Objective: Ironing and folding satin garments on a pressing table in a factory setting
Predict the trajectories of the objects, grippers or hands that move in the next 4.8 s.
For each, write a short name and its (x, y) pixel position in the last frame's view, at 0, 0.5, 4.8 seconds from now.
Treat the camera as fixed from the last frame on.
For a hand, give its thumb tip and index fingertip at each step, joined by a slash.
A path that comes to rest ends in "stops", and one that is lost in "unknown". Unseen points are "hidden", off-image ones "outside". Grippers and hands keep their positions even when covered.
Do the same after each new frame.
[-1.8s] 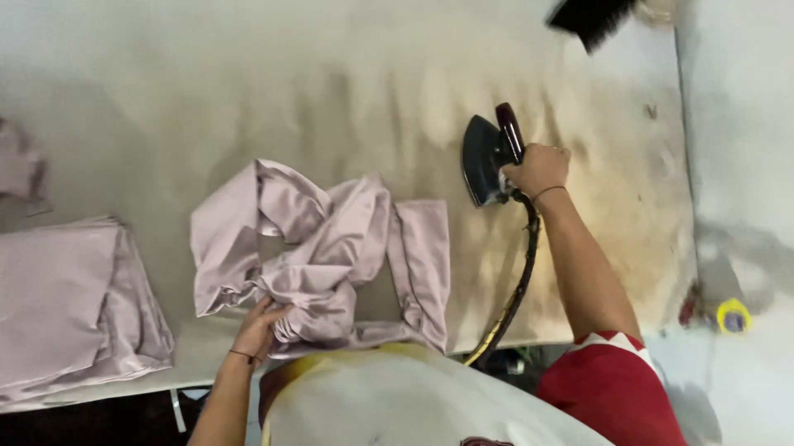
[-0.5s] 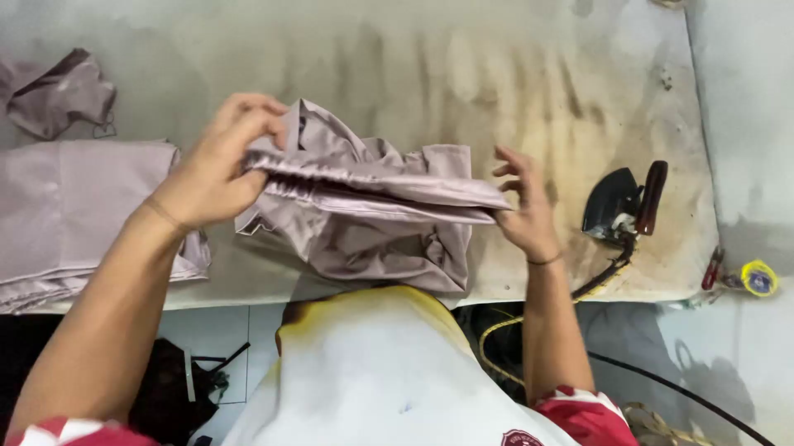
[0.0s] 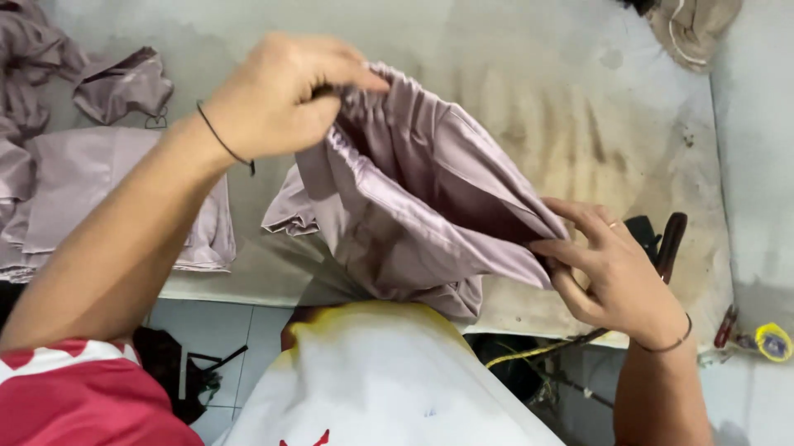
mauve satin trousers: (409, 211) (409, 178) outside
left hand: (322, 94)/(385, 88) (292, 132)/outside (336, 52)/(351, 14)
right hand: (557, 267)/(526, 241) (596, 207)/(589, 203) (583, 97)/(598, 87)

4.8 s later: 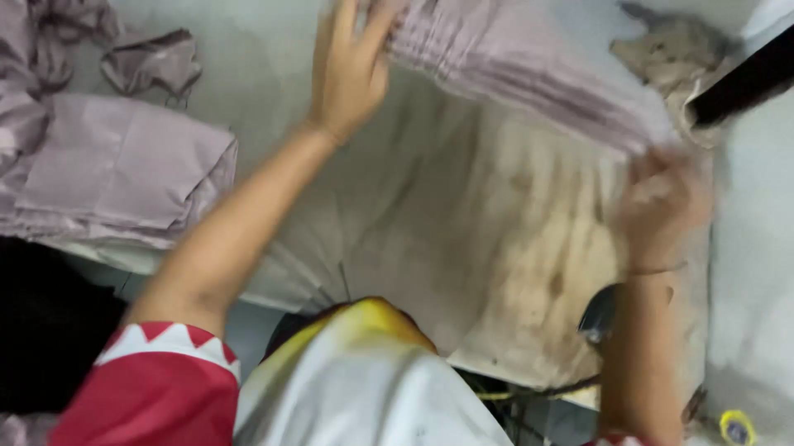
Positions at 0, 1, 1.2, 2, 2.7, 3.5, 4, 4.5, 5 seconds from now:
mauve satin trousers: (521, 56) (402, 197) (405, 180) (412, 171) (397, 134) stops
black steam iron: (603, 312) (632, 313) (629, 321) (460, 253) (341, 237) (425, 191) (445, 122) (431, 126) (373, 154)
left hand: (361, 99)/(382, 69) (331, 245)/(321, 222) (324, 235)/(315, 226) (320, 241)/(315, 237) (264, 315)/(262, 309) (315, 239)/(300, 221) (327, 268)/(309, 246) (314, 237)/(308, 227) (314, 238)/(304, 223)
right hand: (587, 184)/(602, 178) (605, 326)/(647, 329) (649, 318)/(672, 340) (468, 246)/(478, 238) (346, 230)/(358, 226) (443, 183)/(443, 188) (459, 112)/(457, 119) (435, 99)/(469, 93) (376, 135)/(392, 150)

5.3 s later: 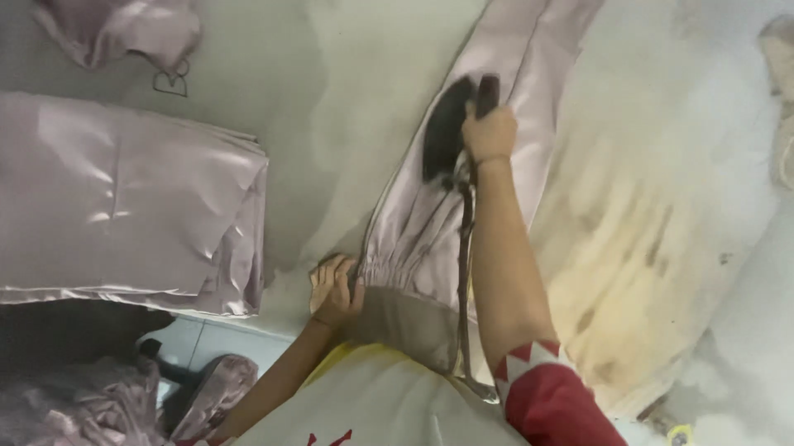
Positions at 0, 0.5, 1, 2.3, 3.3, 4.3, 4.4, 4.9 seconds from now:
mauve satin trousers: (453, 186) (453, 186) (453, 186) (453, 186) (537, 102) (635, 242) (649, 282) (597, 332)
black steam iron: (457, 128) (540, 107) (582, 269) (599, 302) stops
left hand: (361, 282)/(353, 262) (361, 282)/(353, 262) (367, 285)/(353, 269) (401, 244)/(410, 218) (382, 136)/(370, 103) (382, 153)/(367, 127) (406, 185)/(392, 159) (421, 257)/(438, 244)
right hand: (476, 111)/(481, 124) (562, 95)/(589, 87) (604, 268)/(648, 268) (436, 263)/(446, 234) (588, 1)/(598, 2) (500, 267)/(499, 248) (510, 261)/(515, 234) (503, 252)/(502, 248)

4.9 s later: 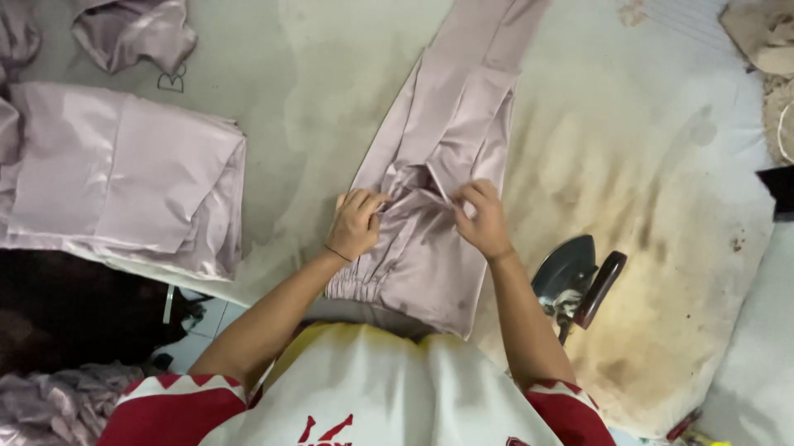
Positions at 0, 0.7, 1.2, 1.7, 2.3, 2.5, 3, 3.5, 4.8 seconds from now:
mauve satin trousers: (437, 167) (438, 177) (435, 189) (431, 193) (433, 193) (431, 189) (449, 134) (475, 86) (482, 45)
left hand: (376, 216)/(389, 201) (370, 232)/(370, 227) (360, 246)/(360, 242) (350, 260)/(357, 252) (343, 273)/(346, 267) (353, 270)/(354, 257) (439, 178)/(452, 154) (423, 138)/(429, 130) outside
right hand: (453, 207)/(451, 201) (454, 255)/(462, 244) (476, 278)/(481, 270) (467, 291)/(472, 278) (450, 302)/(461, 290) (464, 290)/(478, 282) (486, 87)/(489, 85) outside outside

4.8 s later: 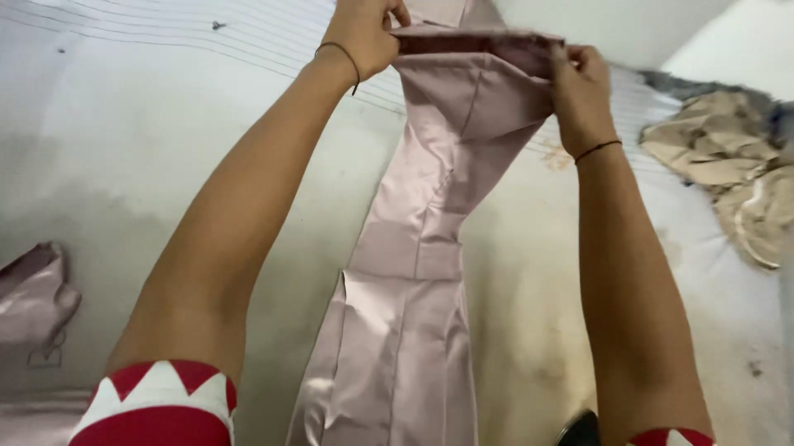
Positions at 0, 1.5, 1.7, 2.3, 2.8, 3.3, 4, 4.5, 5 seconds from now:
mauve satin trousers: (416, 248) outside outside outside outside outside outside outside (366, 443)
black steam iron: (581, 431) (581, 431) (581, 431) (581, 431) (584, 439) outside outside outside outside
left hand: (388, 42)/(405, 30) outside outside outside outside outside outside outside outside
right hand: (556, 59)/(554, 61) outside outside outside outside outside outside outside outside

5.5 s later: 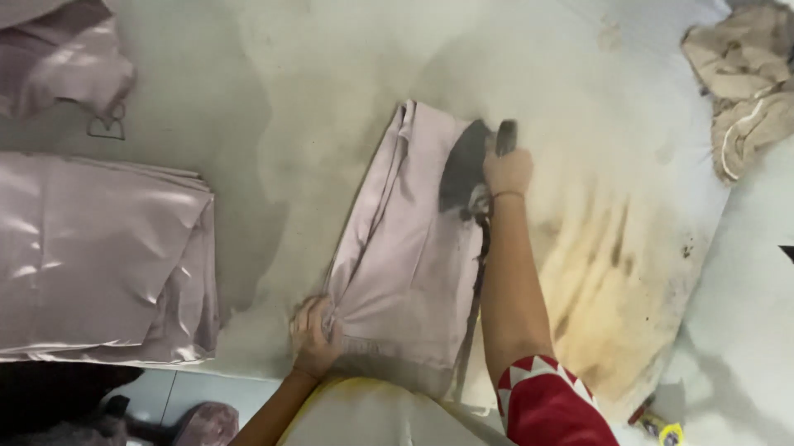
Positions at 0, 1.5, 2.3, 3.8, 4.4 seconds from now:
mauve satin trousers: (407, 242) (407, 242) (396, 259) (431, 237) (417, 292)
black steam iron: (475, 167) (427, 119) (427, 241) (593, 283) (593, 283)
left hand: (336, 319)/(328, 297) (337, 330)/(346, 313) (341, 333)/(345, 315) (431, 131)/(430, 128) (376, 347)/(379, 345)
right hand: (488, 140)/(494, 164) (428, 104)/(456, 100) (441, 229)/(454, 241) (527, 170)/(526, 167) (463, 348)/(464, 343)

